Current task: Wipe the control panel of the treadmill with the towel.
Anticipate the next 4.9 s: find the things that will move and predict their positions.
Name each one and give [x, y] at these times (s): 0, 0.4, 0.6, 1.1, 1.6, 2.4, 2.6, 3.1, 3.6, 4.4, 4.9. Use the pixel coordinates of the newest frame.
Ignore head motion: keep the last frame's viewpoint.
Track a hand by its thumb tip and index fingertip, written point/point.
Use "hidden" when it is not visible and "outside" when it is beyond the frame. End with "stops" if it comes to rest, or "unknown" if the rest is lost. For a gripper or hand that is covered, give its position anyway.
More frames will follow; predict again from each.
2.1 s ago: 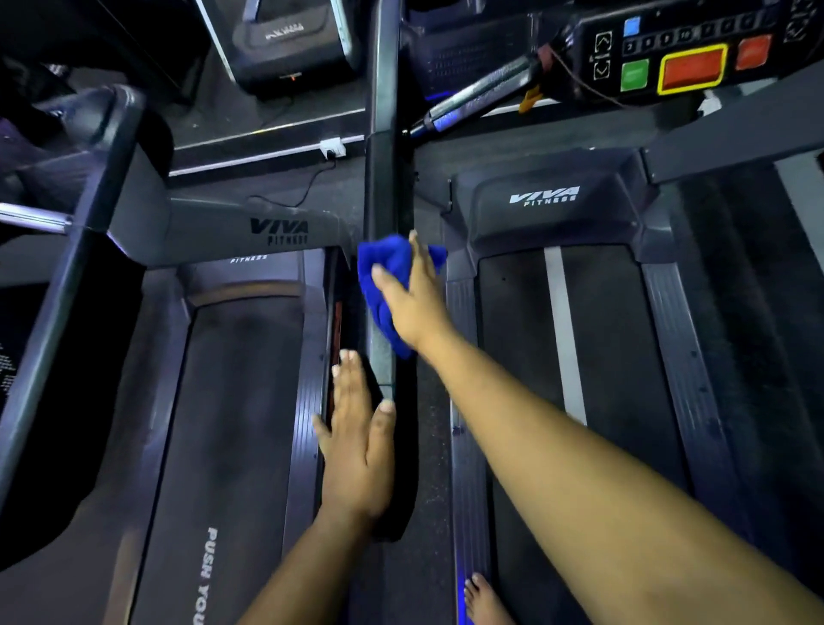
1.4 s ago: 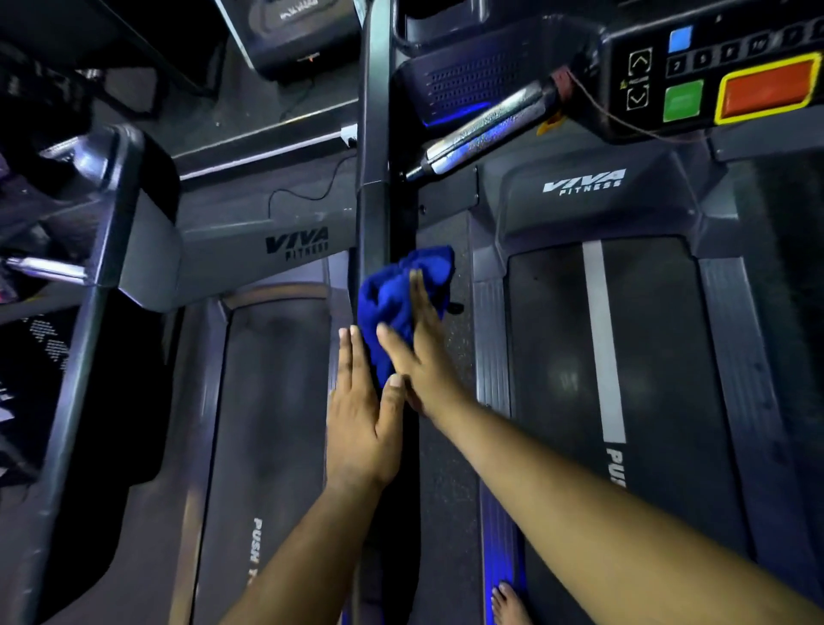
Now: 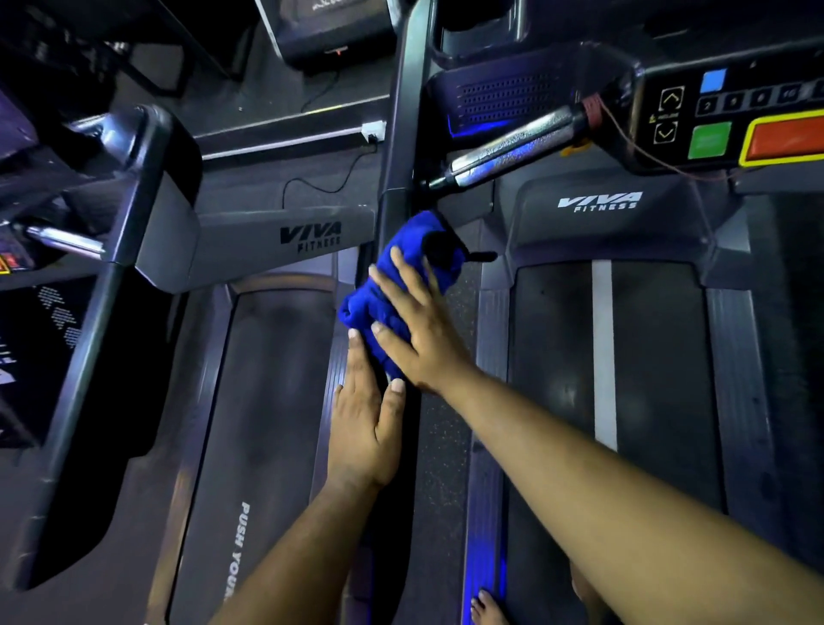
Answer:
blue and dark grey towel: [404, 286] [422, 342] [408, 266] [404, 457] outside [562, 354] [543, 270] [476, 158] [481, 163] [497, 150] [496, 160]
left hand: [395, 378]/[357, 332] [394, 377]/[365, 331] [392, 377]/[365, 332] [367, 495]/[339, 422] outside/[368, 616] [505, 337]/[481, 310] [469, 236]/[462, 222] [420, 151]/[404, 123] [415, 180]/[402, 135] [421, 181]/[404, 133] [426, 180]/[405, 134]
right hand: [377, 307]/[383, 255] [410, 327]/[420, 298] [404, 255]/[423, 242] [382, 484]/[414, 429] outside/[395, 613] [576, 282]/[600, 285] [551, 185]/[576, 188] [453, 186]/[453, 149] [459, 213]/[466, 159] [476, 174]/[496, 147] [454, 166]/[505, 150]

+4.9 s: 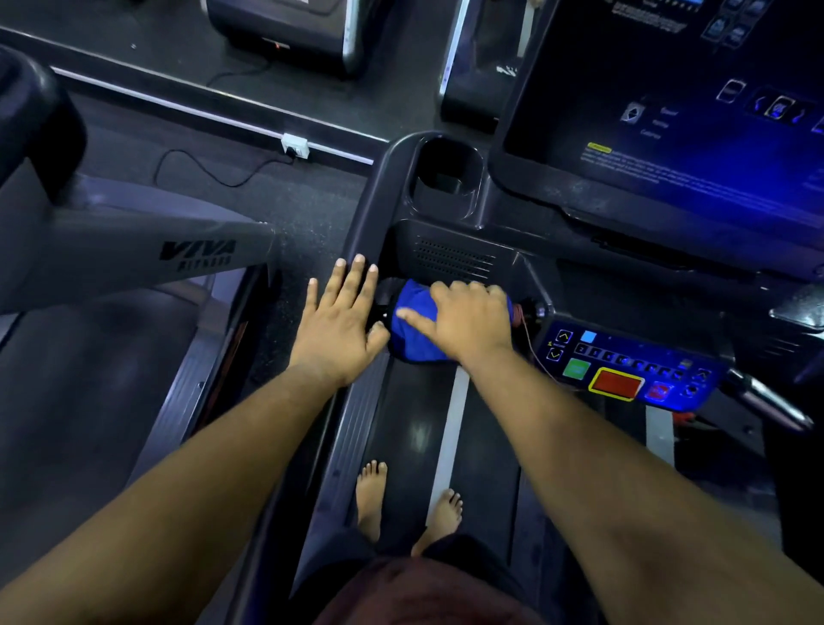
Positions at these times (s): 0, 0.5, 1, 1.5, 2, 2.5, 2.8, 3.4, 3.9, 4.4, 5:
blue and dark grey towel: [438, 322] [444, 335] [431, 314] [431, 319] [447, 311] [465, 382] [561, 403] [768, 476] [815, 424] [786, 411] [774, 404]
left hand: [377, 324]/[367, 269] [388, 316]/[367, 267] [387, 310]/[367, 267] [384, 316]/[369, 268] [385, 315]/[368, 266] [401, 324]/[381, 271] [562, 401]/[544, 376] [797, 470]/[762, 443] outside/[819, 359] [756, 351]/[754, 321] [746, 351]/[750, 319]
right hand: [404, 318]/[445, 310] [410, 316]/[448, 307] [418, 331]/[419, 298] [396, 341]/[428, 302] [439, 347]/[439, 292] [489, 403]/[450, 362] [553, 442]/[547, 380] [787, 495]/[797, 465] outside [759, 359]/[738, 360] [751, 373]/[743, 380]

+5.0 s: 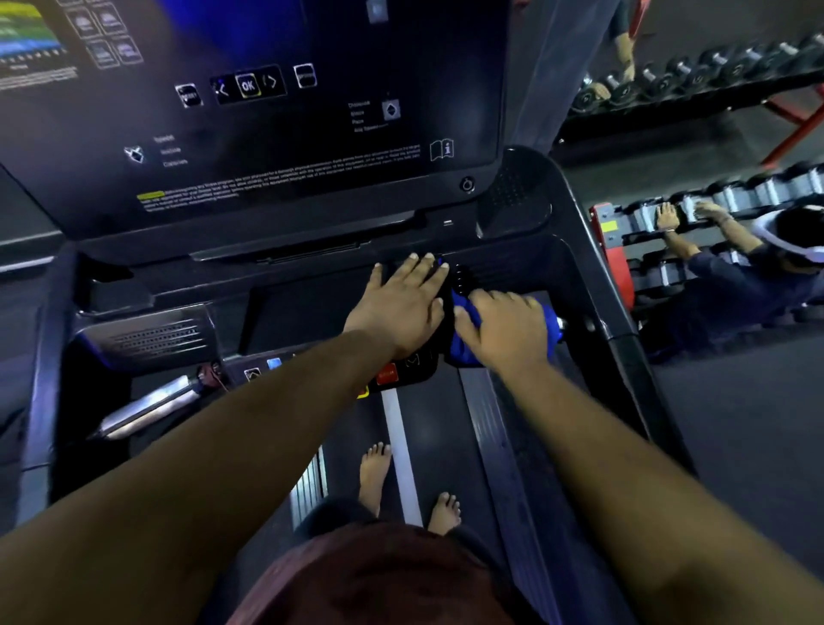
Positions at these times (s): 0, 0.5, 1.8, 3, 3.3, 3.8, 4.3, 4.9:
blue and dark grey towel: [502, 329] [495, 339] [493, 331] [639, 381] [640, 389] [656, 433] [671, 465] [714, 566]
left hand: [437, 297]/[440, 261] [436, 297]/[441, 262] [435, 300]/[443, 264] [551, 352]/[579, 307] [571, 360]/[610, 315] [567, 376]/[619, 317] [596, 389]/[646, 343] [650, 506]/[705, 458]
right hand: [460, 312]/[477, 315] [463, 355]/[473, 318] [441, 323]/[474, 316] [586, 375]/[640, 334] [605, 379]/[632, 341] [613, 414]/[658, 375] [631, 430]/[691, 410] [665, 517]/[729, 506]

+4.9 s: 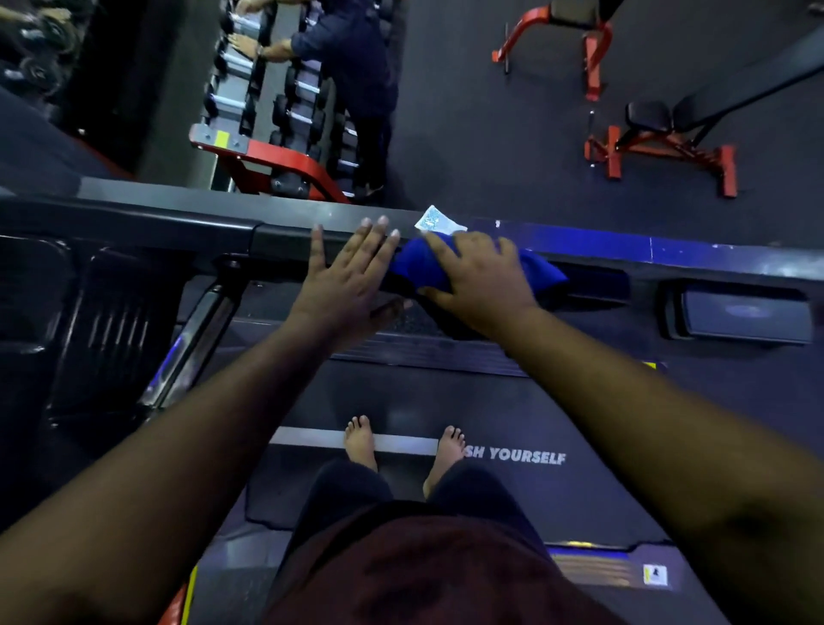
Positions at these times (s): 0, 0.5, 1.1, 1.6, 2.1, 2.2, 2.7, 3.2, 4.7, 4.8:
blue and dark grey towel: [469, 271] [513, 281] [524, 291] [521, 297] [542, 296] [537, 295] [514, 296] [490, 305] [394, 278] [364, 269]
left hand: [408, 301]/[386, 232] [430, 303]/[406, 231] [467, 293]/[495, 251] [468, 293]/[500, 253] [474, 294]/[504, 253] [473, 292]/[502, 251] [473, 291]/[500, 249] [470, 296]/[499, 252] [281, 315]/[258, 245] [264, 317]/[232, 244]
right hand: [425, 288]/[433, 232] [472, 287]/[489, 238] [506, 273]/[553, 289] [540, 293]/[561, 310] [569, 306]/[583, 325] [541, 297]/[554, 318] [493, 291]/[517, 311] [466, 306]/[483, 304] [401, 304]/[346, 279] [346, 298]/[292, 276]

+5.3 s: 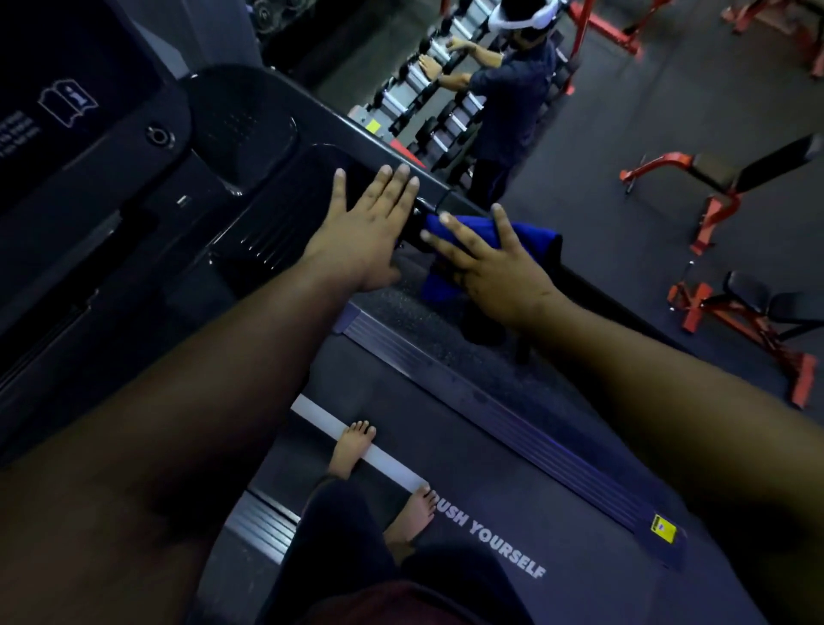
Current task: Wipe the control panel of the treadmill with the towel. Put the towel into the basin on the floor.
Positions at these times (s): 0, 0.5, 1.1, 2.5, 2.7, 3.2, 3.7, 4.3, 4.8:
blue and dark grey towel: [489, 258] [468, 231] [661, 379] outside outside outside outside outside outside
left hand: [400, 265]/[410, 174] [411, 262]/[405, 165] [564, 354]/[594, 281] outside outside outside outside outside outside
right hand: [468, 283]/[444, 261] [422, 243]/[429, 174] [659, 395]/[672, 330] outside outside outside outside outside outside

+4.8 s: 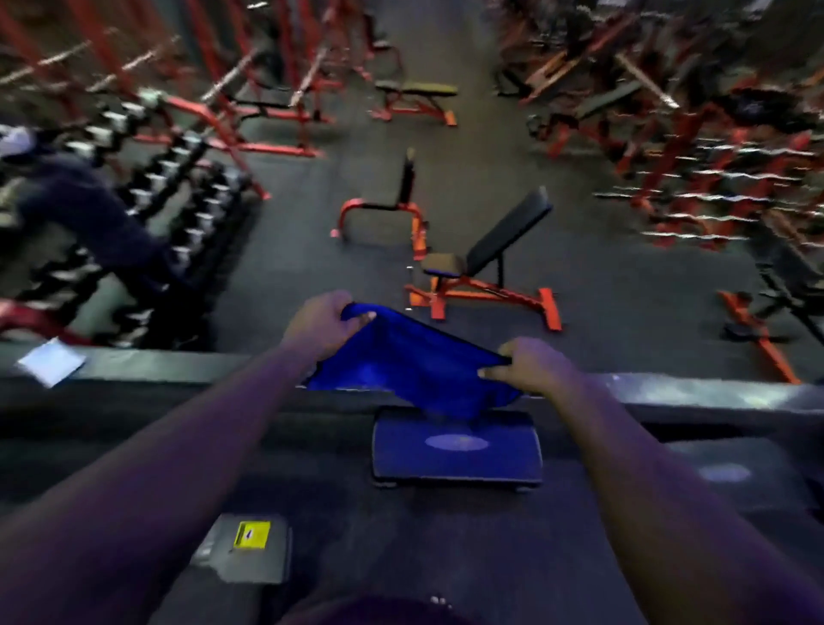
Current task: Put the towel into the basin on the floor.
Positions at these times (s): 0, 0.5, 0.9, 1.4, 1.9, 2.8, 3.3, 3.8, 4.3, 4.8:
blue and dark grey towel: [415, 363] [237, 360] outside outside outside outside outside outside outside outside
left hand: [370, 314]/[351, 325] [222, 333]/[211, 320] outside outside outside outside outside outside outside outside
right hand: [475, 372]/[507, 377] [201, 312]/[210, 335] outside outside outside outside outside outside outside outside

